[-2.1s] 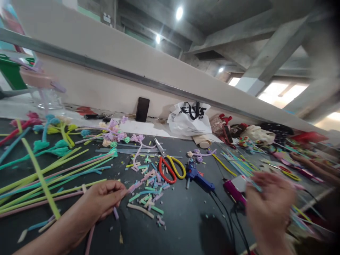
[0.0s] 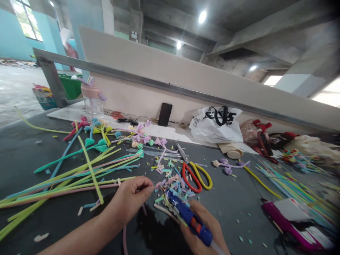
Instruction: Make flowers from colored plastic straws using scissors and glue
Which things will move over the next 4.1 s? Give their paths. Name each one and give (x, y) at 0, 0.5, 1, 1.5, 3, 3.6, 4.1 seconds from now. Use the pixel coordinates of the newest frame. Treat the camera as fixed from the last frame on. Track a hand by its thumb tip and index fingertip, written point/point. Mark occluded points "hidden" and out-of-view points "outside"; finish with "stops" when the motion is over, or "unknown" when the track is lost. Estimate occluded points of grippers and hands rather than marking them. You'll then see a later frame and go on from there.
blue hot glue gun: (188, 217) (188, 215) (204, 199) (217, 189) (229, 198) stops
long pink flower stem: (154, 187) (154, 187) (154, 186) (152, 186) (152, 185) (152, 186) (159, 195)
left hand: (156, 185)/(154, 194) (156, 186)/(153, 194) (156, 185)/(153, 193) (154, 185)/(151, 192) (155, 184)/(151, 191) (156, 187)/(152, 193) (161, 194)/(157, 203)
right hand: (184, 220)/(182, 214) (184, 220)/(183, 218) (195, 203)/(198, 196) (214, 196)/(217, 186) (183, 180)/(179, 180) (186, 205)/(184, 207) (182, 188)/(183, 189)

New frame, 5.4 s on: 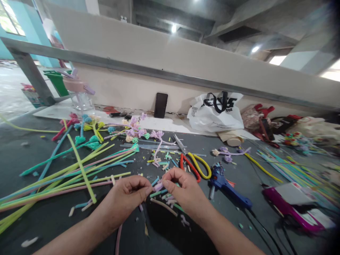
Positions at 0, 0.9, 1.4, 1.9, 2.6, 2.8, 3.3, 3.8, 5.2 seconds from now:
long pink flower stem: (152, 189) (152, 187) (150, 184) (150, 185) (152, 188) (152, 188) (148, 187) (149, 191) (163, 199)
short lilac petal piece: (158, 187) (160, 184) (154, 183) (154, 185) (159, 182) (159, 185) (156, 185) (157, 189) (165, 165)
left hand: (154, 188)/(152, 194) (152, 186)/(151, 193) (153, 183)/(150, 190) (153, 184)/(150, 190) (155, 186)/(149, 189) (153, 185)/(149, 193) (149, 189)/(147, 195) (149, 193)/(147, 198) (140, 169)/(141, 162)
right hand: (164, 181)/(164, 184) (169, 177)/(163, 173) (165, 191)/(154, 185) (166, 193)/(154, 188) (172, 183)/(163, 173) (170, 186)/(161, 177) (169, 195)/(158, 181) (169, 190)/(157, 182) (160, 181)/(164, 188)

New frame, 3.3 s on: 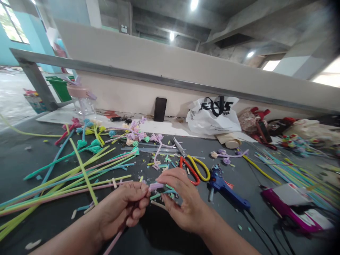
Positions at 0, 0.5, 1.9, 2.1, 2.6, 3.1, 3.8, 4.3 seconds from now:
long pink flower stem: (149, 188) (150, 192) (163, 200) (165, 197) (154, 197) (154, 194) (157, 199) (155, 197)
short lilac petal piece: (156, 186) (157, 190) (165, 167) (167, 165) (159, 182) (160, 185) (160, 192) (159, 189)
left hand: (149, 191)/(148, 196) (149, 195)/(148, 200) (141, 171)/(142, 164) (135, 162)/(134, 156) (158, 191)/(158, 202) (156, 191)/(154, 207) (159, 195)/(154, 206) (153, 200)/(151, 205)
right hand: (168, 196)/(158, 182) (168, 192)/(157, 184) (160, 183)/(164, 189) (163, 180)/(167, 185) (148, 201)/(145, 212) (164, 181)/(159, 178) (161, 182)/(159, 195) (162, 177)/(158, 186)

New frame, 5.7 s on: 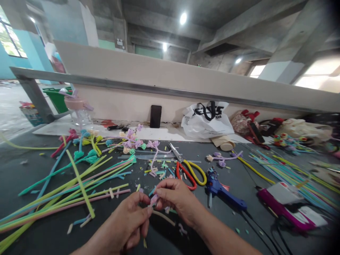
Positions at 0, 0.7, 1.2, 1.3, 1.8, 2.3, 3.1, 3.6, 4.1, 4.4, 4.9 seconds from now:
left hand: (156, 204)/(151, 207) (155, 202)/(150, 212) (156, 209)/(150, 220) (155, 209)/(150, 218) (156, 205)/(150, 205) (157, 202)/(152, 207) (155, 203)/(148, 215) (155, 203)/(148, 212) stops
right hand: (155, 191)/(155, 193) (152, 200)/(152, 196) (155, 206)/(153, 200) (155, 204)/(153, 199) (155, 197)/(155, 199) (155, 193)/(156, 200) (156, 194)/(157, 194) (153, 195)/(155, 196) (154, 196)/(155, 196) (154, 194)/(154, 196) (154, 195)/(153, 192)

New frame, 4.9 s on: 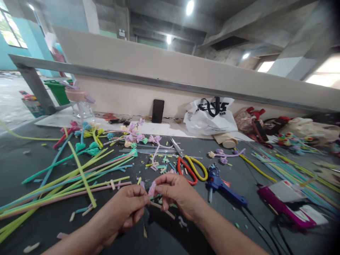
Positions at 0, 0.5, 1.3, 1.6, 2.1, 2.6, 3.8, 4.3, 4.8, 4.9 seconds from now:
long pink flower stem: (149, 196) (149, 197) (147, 191) (144, 187) (142, 186) (157, 174) (150, 176) (156, 183) stops
short lilac petal piece: (152, 189) (153, 191) (158, 184) (164, 177) (164, 176) (170, 176) (162, 177) (161, 180) stops
left hand: (154, 193)/(148, 203) (155, 192)/(149, 205) (151, 191)/(143, 197) (148, 188)/(141, 194) (147, 185)/(141, 193) (164, 174)/(155, 183) (153, 175)/(152, 178) (156, 182)/(158, 189) (158, 184)/(160, 192) (157, 185)/(160, 194)
right hand: (155, 188)/(154, 185) (153, 188)/(157, 188) (158, 181)/(161, 181) (165, 171)/(168, 174) (166, 169)/(168, 174) (170, 167)/(172, 172) (167, 173)/(166, 179) (166, 176)/(167, 182) (161, 177)/(162, 184) (161, 178)/(162, 184)

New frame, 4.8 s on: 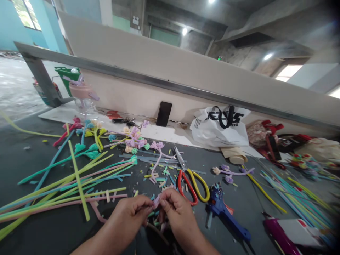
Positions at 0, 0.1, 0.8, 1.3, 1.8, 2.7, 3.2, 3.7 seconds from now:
long pink flower stem: (154, 206) (154, 206) (150, 204) (149, 206) (157, 231) (151, 204) (148, 207) (142, 198)
short lilac petal piece: (157, 201) (157, 201) (155, 197) (154, 204) (160, 221) (158, 198) (153, 198) (147, 191)
left hand: (154, 207)/(155, 215) (153, 207)/(154, 217) (144, 210)/(151, 216) (152, 202)/(146, 220) (160, 229)/(158, 246) (152, 209)/(147, 215) (147, 209)/(142, 211) (143, 203)/(140, 207)
right hand: (159, 199)/(159, 206) (158, 199)/(159, 206) (161, 196)/(157, 191) (157, 199)/(160, 200) (162, 235)/(154, 219) (170, 196)/(164, 182) (190, 191)/(187, 204) (240, 194)/(236, 188)

